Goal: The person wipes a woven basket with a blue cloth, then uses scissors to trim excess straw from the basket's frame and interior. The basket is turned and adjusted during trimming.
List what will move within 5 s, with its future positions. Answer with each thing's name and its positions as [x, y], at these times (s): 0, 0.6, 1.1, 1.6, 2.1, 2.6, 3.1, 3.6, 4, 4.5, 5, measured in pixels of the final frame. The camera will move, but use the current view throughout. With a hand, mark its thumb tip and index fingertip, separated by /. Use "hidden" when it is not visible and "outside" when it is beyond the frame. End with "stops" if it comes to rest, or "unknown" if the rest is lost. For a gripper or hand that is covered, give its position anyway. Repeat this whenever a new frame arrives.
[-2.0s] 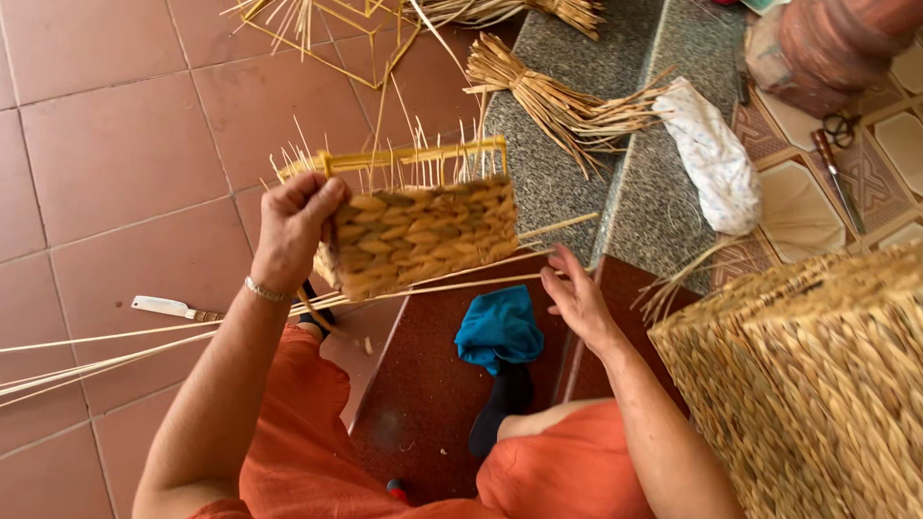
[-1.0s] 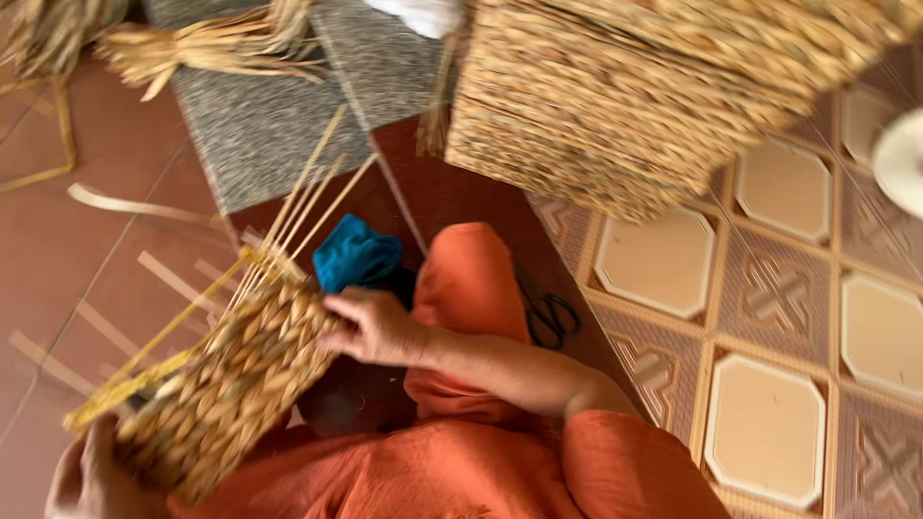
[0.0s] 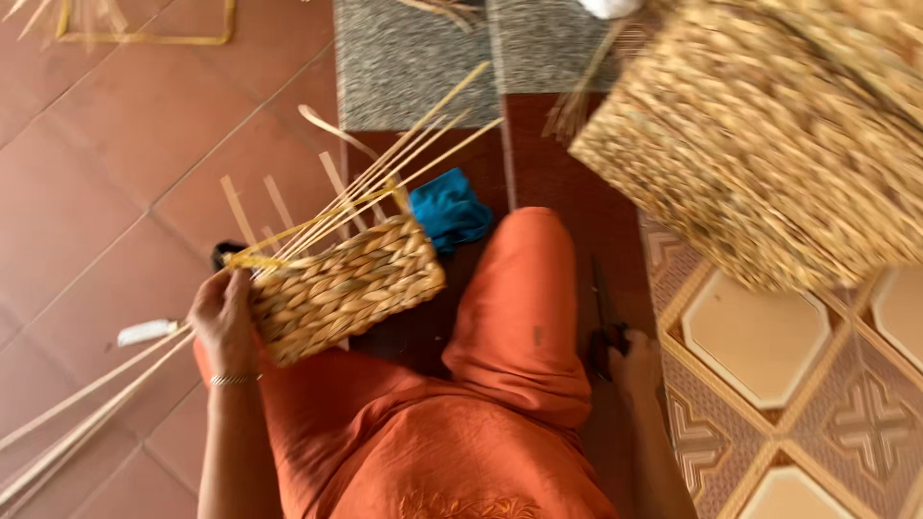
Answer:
small woven basket with yellow frame: [339, 281] [347, 279] [342, 284] [342, 285] [336, 286] [331, 293] [334, 293] [332, 293] [331, 292] [341, 301] [337, 305]
large black scissors: [606, 329] [646, 332] [482, 298] [480, 309] [479, 323] [466, 331] [463, 326] [467, 323] [457, 330] [471, 335] [455, 339]
left hand: [240, 272]/[242, 271] [237, 276]/[242, 269] [232, 280]/[239, 275] [232, 280]/[241, 278] [227, 286]/[236, 284] [220, 292]/[230, 291] [224, 290]/[233, 289] [223, 292]/[231, 290] [224, 274]/[200, 261] [413, 255]/[402, 255] [420, 246]/[408, 254]
right hand: [609, 346]/[631, 324] [637, 321]/[656, 309] [484, 344]/[500, 293] [481, 341]/[487, 301] [483, 340]/[478, 328] [464, 351]/[465, 359] [459, 349]/[461, 316] [464, 338]/[459, 311] [457, 345]/[445, 329] [471, 352]/[464, 369] [448, 369]/[451, 323]

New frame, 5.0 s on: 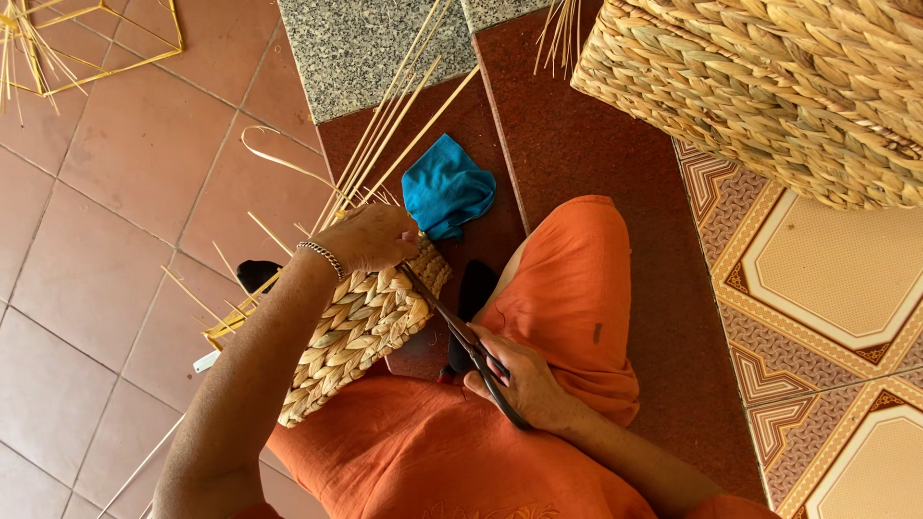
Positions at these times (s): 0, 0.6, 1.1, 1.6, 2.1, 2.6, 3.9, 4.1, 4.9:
small woven basket with yellow frame: [349, 317] [349, 313] [348, 312] [329, 301] [326, 298] [322, 297] [324, 297] [339, 291] [324, 298]
large black scissors: [467, 343] [465, 342] [469, 322] [488, 276] [437, 260] [441, 256] [459, 255] [458, 261] [425, 264]
left hand: [413, 242]/[405, 251] [423, 255]/[420, 254] [429, 221]/[426, 224] [220, 321]/[223, 304] [322, 283]/[312, 276] [318, 274]/[312, 277] [340, 292]/[328, 281] [351, 285]/[347, 277] [324, 294]/[318, 296]
right hand: [465, 380]/[461, 325] [458, 367]/[455, 319] [468, 344]/[462, 311] [494, 316]/[491, 261] [467, 288]/[428, 239] [479, 274]/[426, 240] [482, 296]/[459, 227] [480, 301]/[458, 233] [468, 276]/[411, 249]

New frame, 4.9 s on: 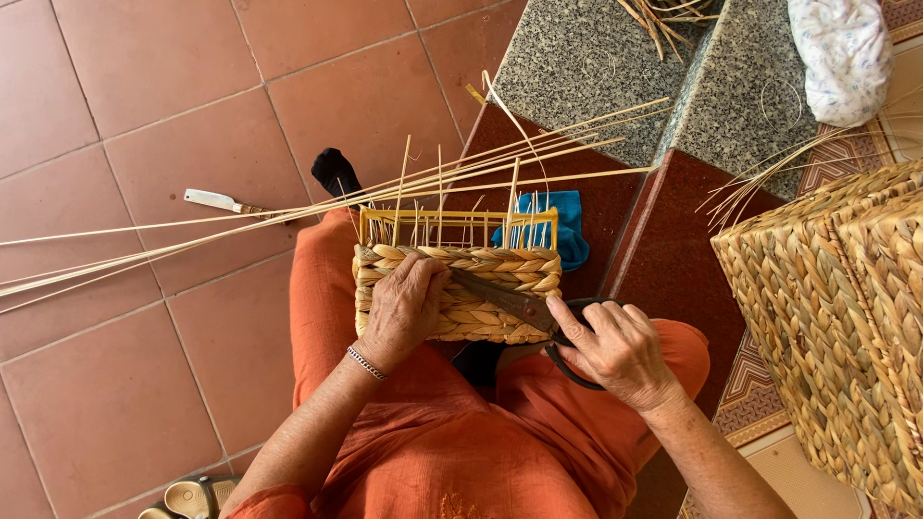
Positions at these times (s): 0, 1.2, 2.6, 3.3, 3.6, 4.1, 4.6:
small woven basket with yellow frame: [457, 281] [463, 322] [471, 316] stops
large black scissors: [539, 313] [586, 383] [560, 363] [537, 351] [538, 371] [543, 373] [529, 368]
left hand: [445, 273]/[440, 271] [404, 326]/[370, 269] [409, 306]/[375, 260] [409, 310]/[373, 261] [411, 319]/[375, 269] stops
right hand: [557, 345]/[550, 298] [585, 438]/[605, 364] [560, 411]/[564, 336] [522, 396]/[542, 348] [533, 406]/[545, 361] [534, 401]/[545, 387] [514, 391]/[549, 390]

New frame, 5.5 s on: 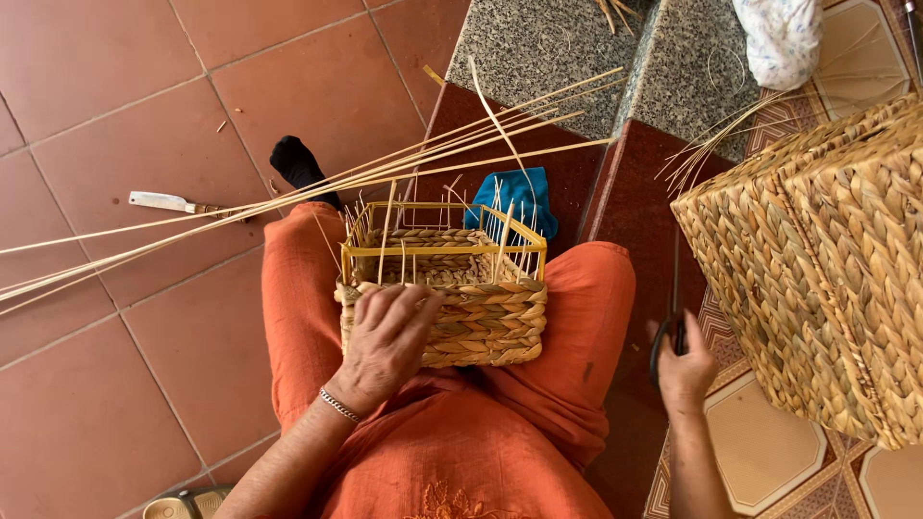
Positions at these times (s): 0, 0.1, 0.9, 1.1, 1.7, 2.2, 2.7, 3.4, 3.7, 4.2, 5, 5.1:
small woven basket with yellow frame: [444, 291] [444, 292] [438, 292] [436, 293] [437, 290] [447, 284] [443, 279] [449, 278] [448, 261] [445, 266] stops
large black scissors: [672, 317] [660, 332] [655, 355] stops
left hand: [420, 319]/[442, 288] [430, 323]/[462, 286] [429, 329]/[451, 286] [441, 345]/[452, 291] [452, 358]/[451, 295] [420, 324]/[434, 275] [412, 329]/[410, 281] [373, 305]/[338, 262] [361, 272]/[339, 236] [403, 279]/[404, 255] [318, 277]/[302, 253] [318, 294]/[319, 272]
right hand: [653, 327]/[672, 313] [643, 338]/[666, 325] [584, 337]/[593, 324] [480, 326]/[471, 301] [479, 312]/[469, 289] [452, 316]/[449, 291] [444, 317]/[428, 291] [523, 297]/[540, 262] [531, 271]/[524, 264] [537, 274]/[530, 251] [616, 298]/[623, 271] [583, 309]/[599, 281]

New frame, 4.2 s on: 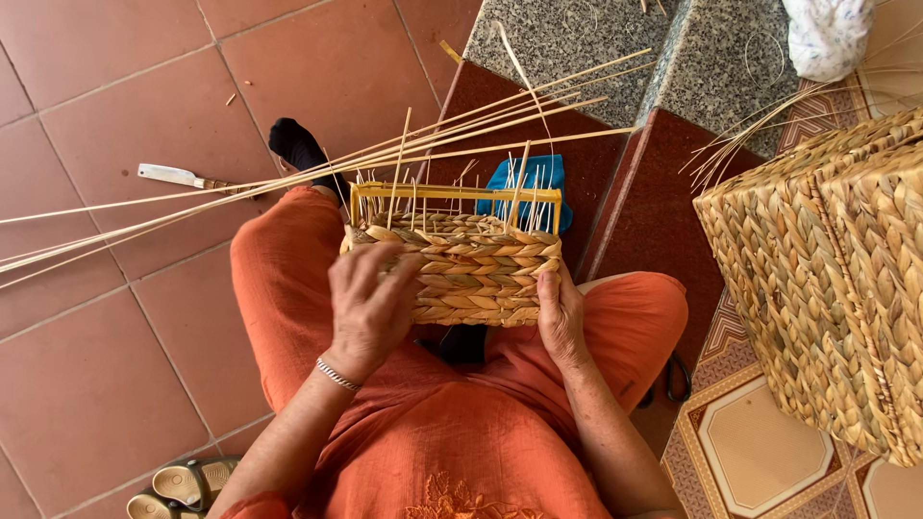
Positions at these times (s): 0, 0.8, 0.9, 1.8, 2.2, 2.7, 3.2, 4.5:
small woven basket with yellow frame: [454, 259] [453, 262] [453, 262] [521, 228] [491, 218] [470, 220] [462, 220] [463, 219]
large black scissors: [672, 368] [672, 368] [672, 368] [672, 368] [672, 368] [672, 368] [672, 368] [642, 351]
left hand: [410, 272]/[412, 248] [323, 266]/[308, 241] [323, 283]/[325, 259] [410, 210]/[420, 221] [371, 231]/[363, 214] [382, 240]/[350, 228] [377, 245]/[364, 216] [442, 194]/[438, 200]
right hand: [549, 271]/[543, 245] [631, 301]/[640, 272] [596, 311]/[614, 283] [578, 271]/[620, 207] [617, 267]/[647, 199] [563, 227]/[586, 198] [706, 345]/[722, 339] [682, 394]/[602, 338]

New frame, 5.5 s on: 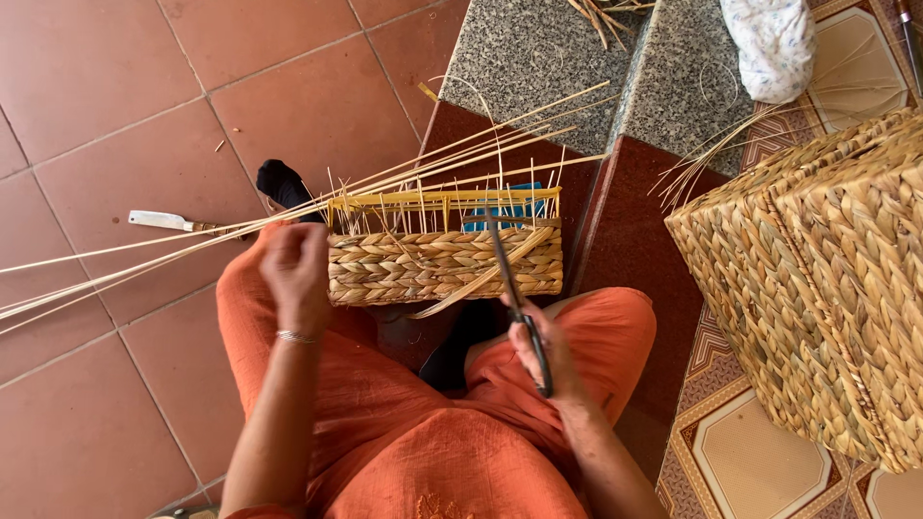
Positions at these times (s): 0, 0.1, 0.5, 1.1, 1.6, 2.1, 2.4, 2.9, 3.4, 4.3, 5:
large black scissors: [519, 310] [538, 313] [513, 304] [500, 290] [497, 288] [491, 285] [498, 288] [539, 274] [539, 268] [422, 329] [600, 266]
left hand: [322, 229]/[321, 235] [248, 232]/[239, 231] [407, 251]/[404, 243] [417, 251]/[416, 246] [419, 248]/[415, 246] [418, 249]/[415, 250] [395, 234]/[396, 242] [393, 273]/[404, 252] [368, 278]/[376, 261] [362, 272]/[350, 276] [350, 268]/[331, 251]
right hand: [517, 327]/[503, 299] [527, 335]/[530, 294] [508, 339]/[526, 288] [510, 318]/[507, 273] [505, 317]/[505, 271] [493, 316]/[499, 266] [499, 314]/[506, 267] [526, 299]/[546, 259] [527, 295]/[548, 256] [434, 333]/[410, 329] [567, 275]/[590, 254]

